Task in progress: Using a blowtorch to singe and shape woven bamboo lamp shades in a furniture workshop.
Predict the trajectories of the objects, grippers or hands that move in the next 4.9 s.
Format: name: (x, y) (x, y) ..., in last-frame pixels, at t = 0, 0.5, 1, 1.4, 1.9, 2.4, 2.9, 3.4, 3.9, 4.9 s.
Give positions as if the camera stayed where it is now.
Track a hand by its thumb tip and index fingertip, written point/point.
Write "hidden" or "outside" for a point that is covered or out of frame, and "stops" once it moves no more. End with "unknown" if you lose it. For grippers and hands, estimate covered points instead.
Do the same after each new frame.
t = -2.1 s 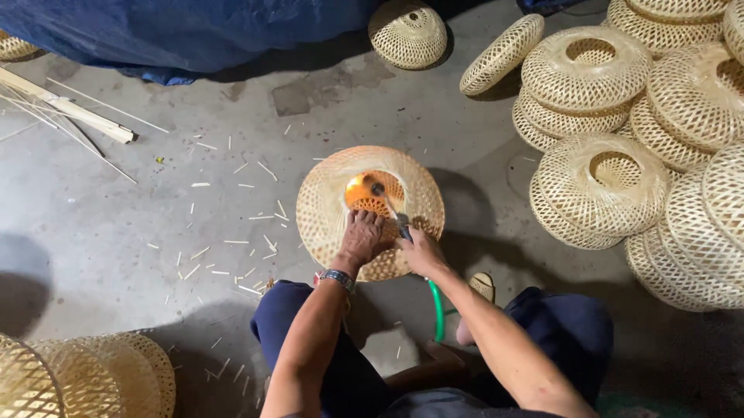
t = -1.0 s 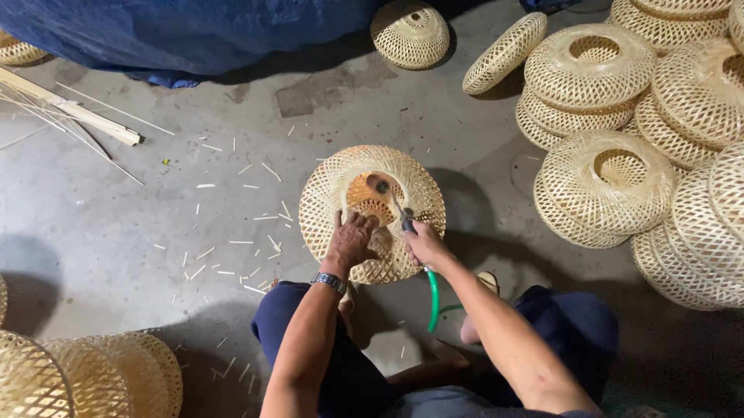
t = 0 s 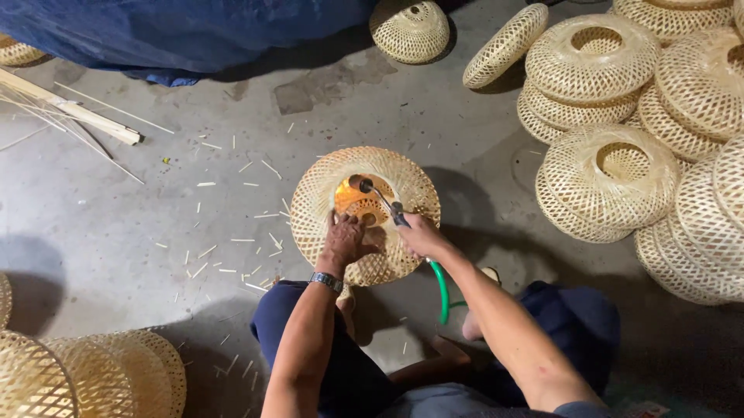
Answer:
woven bamboo lamp shade: (365, 215) (365, 215) (368, 208) (364, 208) (363, 214) (356, 217) (366, 221) (363, 216) (367, 220) (336, 189)
gas blowtorch with green hose: (394, 209) (392, 216) (399, 210) (400, 211) (392, 212) (398, 208) (403, 208) (401, 211) (406, 209) (404, 197)
left hand: (381, 253)/(371, 218) (379, 251)/(365, 217) (382, 249)/(369, 212) (380, 250)/(365, 211) (379, 259)/(365, 221) (378, 257)/(365, 219) (383, 257)/(371, 221) (389, 250)/(376, 214) (378, 259)/(370, 223) (375, 234)/(373, 229)
right hand: (398, 231)/(398, 236) (398, 236)/(395, 239) (403, 231)/(402, 234) (404, 229)/(407, 235) (396, 231)/(400, 237) (405, 229)/(407, 230) (403, 230)/(409, 239) (404, 232)/(407, 239) (410, 230)/(415, 232) (420, 216)/(420, 199)

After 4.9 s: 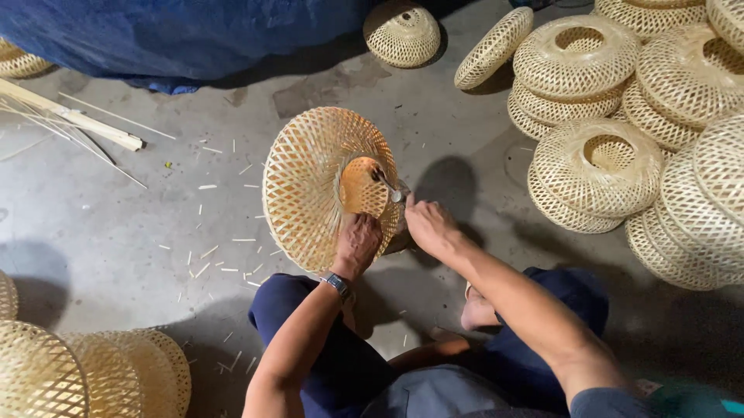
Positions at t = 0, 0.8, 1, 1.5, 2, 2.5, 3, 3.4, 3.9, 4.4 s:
woven bamboo lamp shade: (331, 189) (335, 177) (340, 175) (340, 172) (331, 204) (336, 224) (342, 194) (348, 158) (338, 164) (317, 180)
gas blowtorch with green hose: (398, 194) (395, 194) (397, 186) (399, 200) (471, 225) (476, 231) (491, 222) (501, 220) (496, 223) (483, 230)
left hand: (372, 232)/(370, 227) (367, 231)/(366, 224) (368, 232)/(366, 225) (364, 229)/(362, 223) (358, 243)/(343, 219) (359, 249)/(349, 234) (341, 192)/(335, 200) (289, 156)/(316, 166) (296, 171)/(314, 168) (261, 172)/(295, 175)
right hand: (414, 212)/(413, 195) (410, 211)/(416, 200) (411, 212)/(417, 201) (424, 223)/(429, 210) (493, 247)/(488, 231) (492, 258)/(488, 246) (510, 255)/(503, 230) (528, 261)/(521, 233) (524, 266)/(523, 238) (507, 267)/(504, 243)

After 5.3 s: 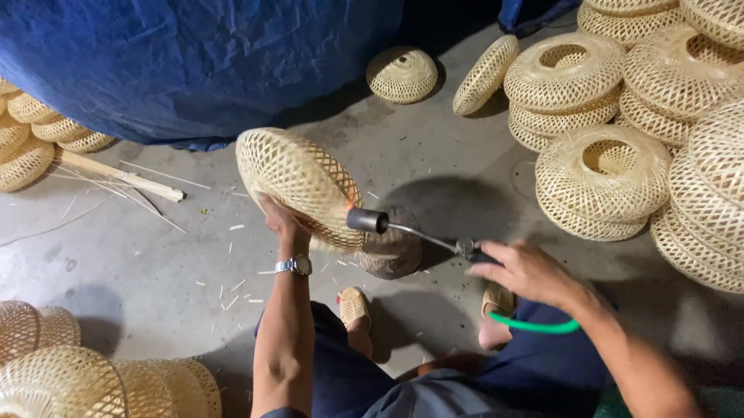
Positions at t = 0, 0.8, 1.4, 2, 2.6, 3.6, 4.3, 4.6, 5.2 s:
woven bamboo lamp shade: (301, 189) (301, 195) (309, 194) (305, 190) (296, 180) (307, 186) (301, 184) (302, 199) (323, 204)
gas blowtorch with green hose: (448, 244) (442, 158) (438, 172) (437, 185) (446, 184) (449, 184) (448, 187) (447, 183) (446, 166)
left hand: (258, 192)/(274, 188) (269, 209)/(285, 201) (267, 203)/(293, 198) (263, 199)/(287, 185) (246, 191)/(272, 173) (263, 200)/(283, 189) (259, 201)/(279, 183) (271, 210)/(287, 199) (281, 218)/(300, 211)
right hand: (474, 269)/(472, 242) (465, 189)/(496, 172) (465, 189)/(495, 170) (464, 211)/(492, 192) (477, 214)/(505, 200) (475, 217)/(503, 200) (473, 216)/(502, 202) (471, 215)/(499, 200) (472, 185)/(504, 170)

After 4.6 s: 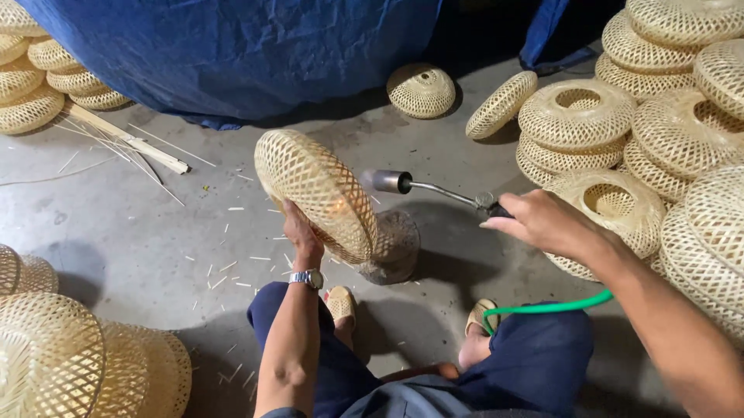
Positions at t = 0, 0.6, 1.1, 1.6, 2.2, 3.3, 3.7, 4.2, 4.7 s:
woven bamboo lamp shade: (316, 196) (337, 204) (350, 219) (348, 228) (335, 224) (315, 213) (316, 211) (292, 191) hidden
gas blowtorch with green hose: (468, 200) (471, 183) (484, 141) (497, 128) (474, 135) (478, 144) (478, 140) (478, 182) (464, 171)
left hand: (286, 202)/(301, 194) (295, 211)/(313, 207) (297, 217)/(324, 213) (296, 219)/(329, 211) (283, 257)/(312, 244) (260, 268)/(288, 244) (253, 263)/(280, 237) (258, 216)/(277, 191) unknown
right hand: (488, 233)/(516, 222) (494, 204)/(527, 195) (509, 164)/(539, 152) (526, 153)/(542, 145) (503, 153)/(522, 139) (500, 165)/(525, 154) (498, 164)/(527, 155) (504, 202)/(529, 193) (489, 202)/(515, 192)

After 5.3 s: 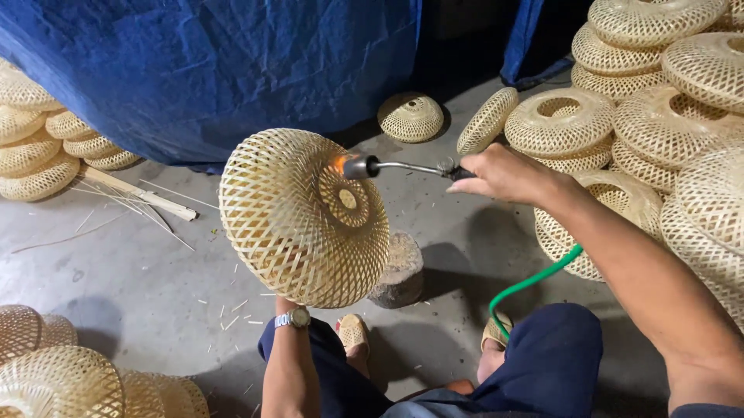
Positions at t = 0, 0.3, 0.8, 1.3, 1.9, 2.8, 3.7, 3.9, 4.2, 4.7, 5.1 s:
woven bamboo lamp shade: hidden hidden hidden hidden hidden hidden hidden (292, 207) (307, 215) (315, 223) (325, 244)
gas blowtorch with green hose: (434, 171) (451, 161) (454, 153) (423, 160) (472, 199) (431, 186) (439, 239) (430, 219) (426, 207) (445, 208) (470, 139)
right hand: (455, 192)/(483, 178) (463, 180)/(483, 169) (468, 174)/(491, 166) (450, 176)/(461, 171) (495, 218)/(517, 215) (455, 207)/(478, 200) (468, 254)/(482, 241) (456, 237)/(476, 223) (453, 225)/(470, 211) (474, 225)/(488, 215) (491, 163)/(509, 167)

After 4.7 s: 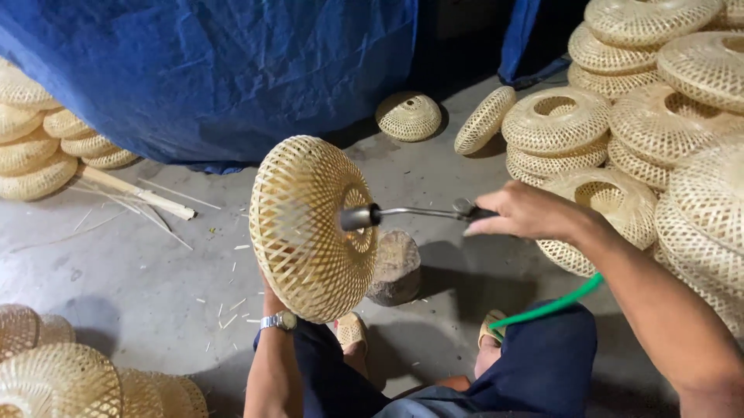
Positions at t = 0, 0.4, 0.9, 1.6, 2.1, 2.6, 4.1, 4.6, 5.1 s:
woven bamboo lamp shade: (313, 229) (323, 250) (287, 226) (299, 222) (326, 228) (288, 222) (2, 415) (2, 412) outside
gas blowtorch with green hose: (443, 214) (467, 144) (486, 215) (461, 235) (427, 178) (450, 219) hidden hidden (493, 189)
left hand: (261, 240)/(283, 228) (268, 233)/(292, 221) (288, 266)/(310, 252) (278, 247)/(300, 233) (284, 232)/(300, 217) (236, 242)/(256, 214) (84, 369)/(24, 376) (73, 370)/(6, 368) (287, 363)/(264, 349)
right hand: (473, 231)/(487, 220) (488, 167)/(507, 172) (511, 234)/(530, 238) (483, 249)/(494, 246) (454, 203)/(476, 201) (476, 243)/(500, 238) unknown

